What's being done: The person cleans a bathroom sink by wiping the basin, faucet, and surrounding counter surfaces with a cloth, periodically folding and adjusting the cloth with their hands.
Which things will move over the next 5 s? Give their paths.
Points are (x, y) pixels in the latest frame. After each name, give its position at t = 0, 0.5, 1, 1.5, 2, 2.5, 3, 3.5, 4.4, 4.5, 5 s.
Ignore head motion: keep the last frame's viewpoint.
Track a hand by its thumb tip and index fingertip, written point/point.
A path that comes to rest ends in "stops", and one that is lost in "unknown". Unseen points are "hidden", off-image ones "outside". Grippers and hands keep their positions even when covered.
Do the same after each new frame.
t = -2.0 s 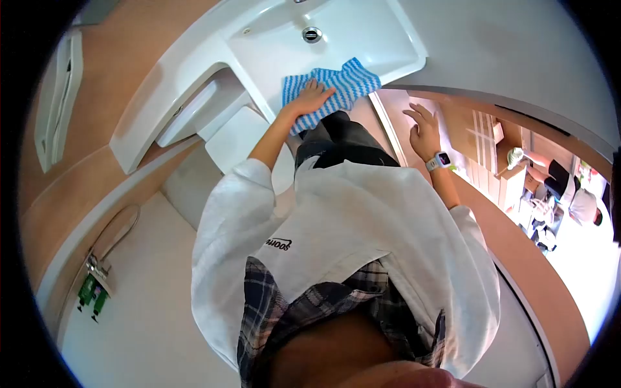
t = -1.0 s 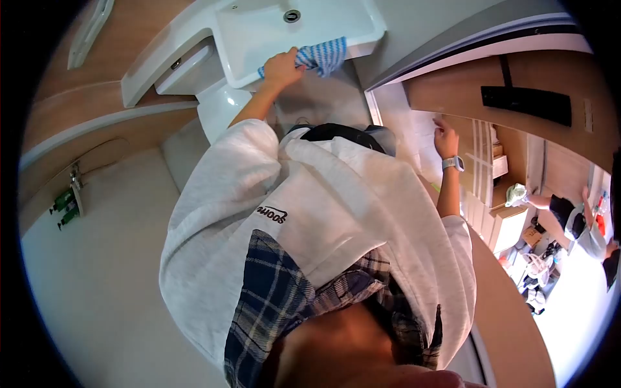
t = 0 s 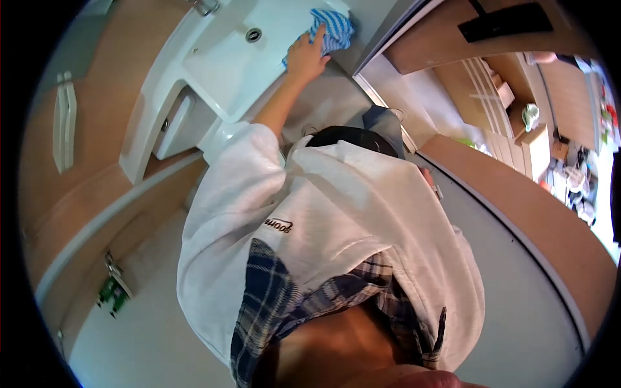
blue and white striped cloth: (328, 34) (272, 80) (324, 34) (262, 87) (314, 42) (239, 101) (320, 37) (241, 106) (278, 74) (253, 102) (276, 77)
left hand: (330, 55)/(316, 28) (279, 88)/(265, 73) (317, 54)/(304, 41) (296, 77)/(282, 61) (330, 44)/(317, 32) (253, 106)/(250, 85) (348, 35)/(328, 25) (262, 104)/(246, 95) (287, 75)/(282, 61) (267, 100)/(256, 86) (310, 63)/(295, 54)
right hand: (409, 172)/(407, 167) (409, 125)/(406, 120) (416, 186)/(414, 181) (404, 136)/(401, 130) (419, 164)/(417, 159) (390, 142)/(387, 138) (417, 184)/(415, 180) (398, 141)/(397, 137) (403, 179)/(402, 174) (398, 168)/(396, 163) (406, 157)/(403, 153)

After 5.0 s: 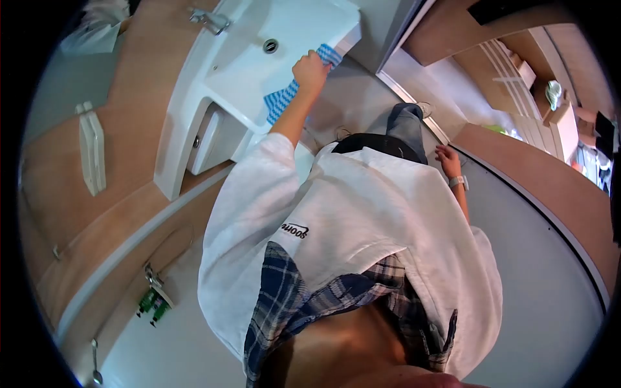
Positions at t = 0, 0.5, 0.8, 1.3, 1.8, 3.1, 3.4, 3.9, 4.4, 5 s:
blue and white striped cloth: (299, 84) (311, 71) (266, 113) (330, 48) (268, 117) (264, 121) (263, 118) (328, 52) (297, 85) (288, 95)
left hand: (330, 67)/(314, 60) (327, 68)/(313, 58) (287, 115)/(274, 110) (362, 28)/(351, 23) (283, 115)/(274, 110) (281, 130)/(258, 114) (278, 142)/(259, 125) (332, 75)/(317, 50) (301, 108)/(284, 86) (285, 125)/(272, 104)
right hand: (438, 151)/(435, 146) (446, 189)/(445, 186) (432, 139)/(429, 135) (460, 176)/(460, 171) (427, 145)/(426, 141) (277, 128)/(257, 117) (284, 125)/(264, 117) (345, 50)/(330, 33) (315, 80)/(301, 72) (300, 101)/(286, 87)

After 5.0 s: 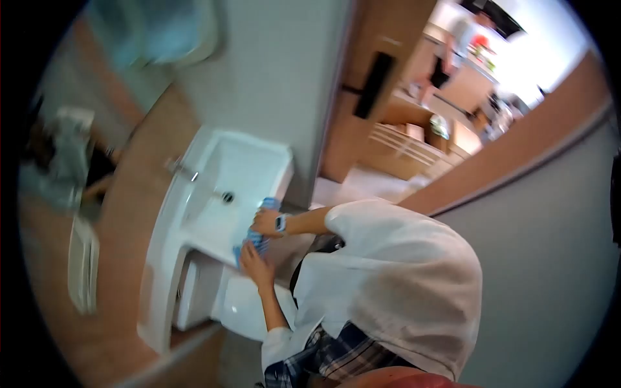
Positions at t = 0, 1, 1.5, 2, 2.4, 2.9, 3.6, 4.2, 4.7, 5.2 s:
blue and white striped cloth: (258, 233) (196, 240) (208, 245) (223, 255) (259, 230) (270, 210) (209, 251) (164, 299) (159, 331) (159, 311)
left hand: (264, 257)/(249, 241) (248, 294)/(237, 291) (256, 307)/(245, 304) (270, 294)/(243, 296) (277, 238)/(251, 224) (281, 267)/(259, 265) (317, 346)/(306, 352) (319, 336)/(314, 341) (352, 316)/(354, 319) (326, 342)/(326, 345)
right hand: (268, 237)/(254, 228) (196, 250)/(184, 228) (212, 256)/(199, 235) (234, 263)/(215, 254) (274, 214)/(260, 215) (277, 203)/(266, 198) (202, 251)/(193, 235) (164, 301)/(151, 303) (156, 339)/(144, 330) (157, 313)/(145, 308)

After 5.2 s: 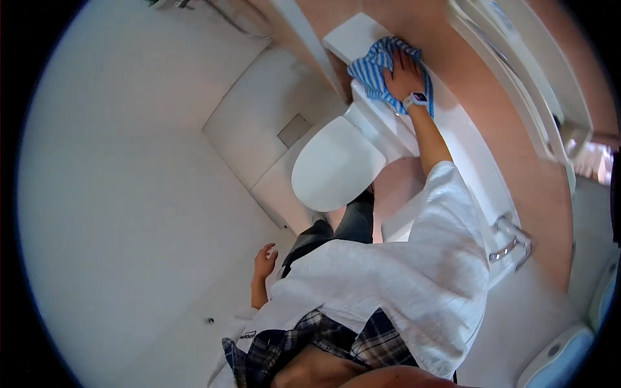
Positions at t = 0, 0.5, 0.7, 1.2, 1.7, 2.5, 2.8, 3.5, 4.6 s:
blue and white striped cloth: (387, 72) (441, 188) (418, 211) (392, 260) (428, 305) (410, 271) (412, 266) (438, 298) (431, 306)
left hand: (276, 251)/(273, 244) (271, 229)/(273, 220) (263, 227)/(266, 219) (324, 268)/(337, 265) (414, 301)/(435, 304) (395, 271)/(416, 267) (404, 275)/(419, 268) (429, 304)/(439, 298) (416, 314)/(439, 304)
right hand: (385, 68)/(398, 50) (430, 192)/(454, 197) (402, 217)/(428, 222) (393, 274)/(405, 266) (423, 317)/(439, 315) (344, 303)/(346, 300) (323, 301)/(325, 297) (336, 323)/(337, 320) (343, 321)/(343, 317)

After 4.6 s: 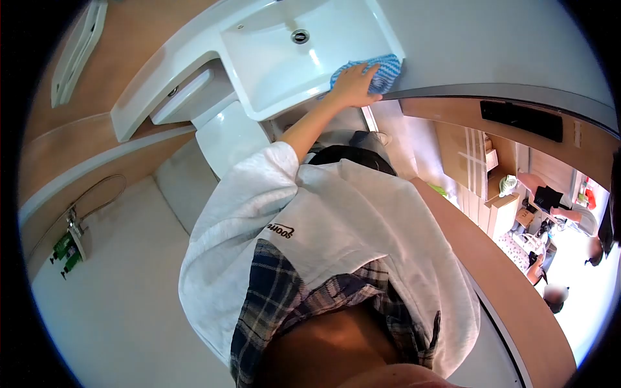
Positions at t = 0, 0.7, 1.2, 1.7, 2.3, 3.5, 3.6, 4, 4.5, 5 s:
blue and white striped cloth: (374, 75) (272, 85) (275, 73) (268, 93) (302, 90) (379, 80) (369, 78) (299, 94) (304, 96) (297, 97)
left hand: (380, 96)/(375, 64) (260, 70)/(255, 54) (280, 80)/(280, 61) (267, 100)/(269, 92) (301, 107)/(306, 82) (367, 84)/(380, 62) (351, 90)/(367, 67) (285, 112)/(288, 90) (286, 113)/(289, 92) (288, 109)/(282, 91)
right hand: (405, 196)/(402, 195) (377, 179)/(376, 175) (397, 184)/(395, 179) (413, 178)/(411, 174) (388, 192)/(386, 185) (394, 181)/(391, 176) (392, 167)/(387, 165) (245, 149)/(224, 140) (323, 279)/(338, 273) (455, 290)/(470, 269)

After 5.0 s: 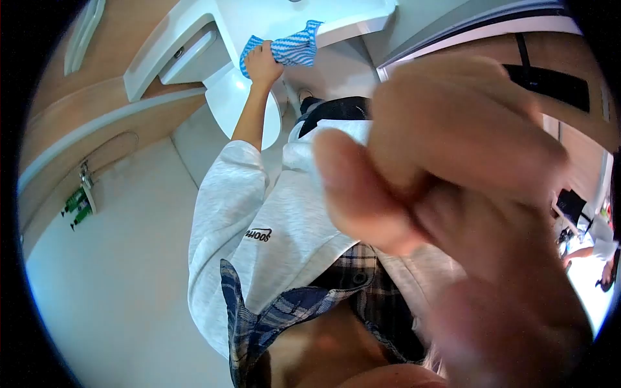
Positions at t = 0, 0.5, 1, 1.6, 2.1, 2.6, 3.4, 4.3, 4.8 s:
blue and white striped cloth: (286, 48) (287, 49) (286, 49) (287, 48) (287, 48) (339, 30) (342, 12) (268, 10) (277, 37)
left hand: (277, 60)/(270, 43) (281, 66)/(273, 43) (273, 58)/(276, 40) (276, 61)/(274, 43) (288, 54)/(273, 42) (354, 16)/(340, 12) (342, 12)/(333, 19) (262, 20)/(269, 5) (274, 38)/(271, 36)
right hand: (292, 206)/(334, 165) outside (121, 376)/(96, 354) outside (329, 190)/(304, 180) (413, 127)/(408, 120) (426, 95)/(423, 89) (392, 161)/(395, 155) (374, 113)/(375, 103)

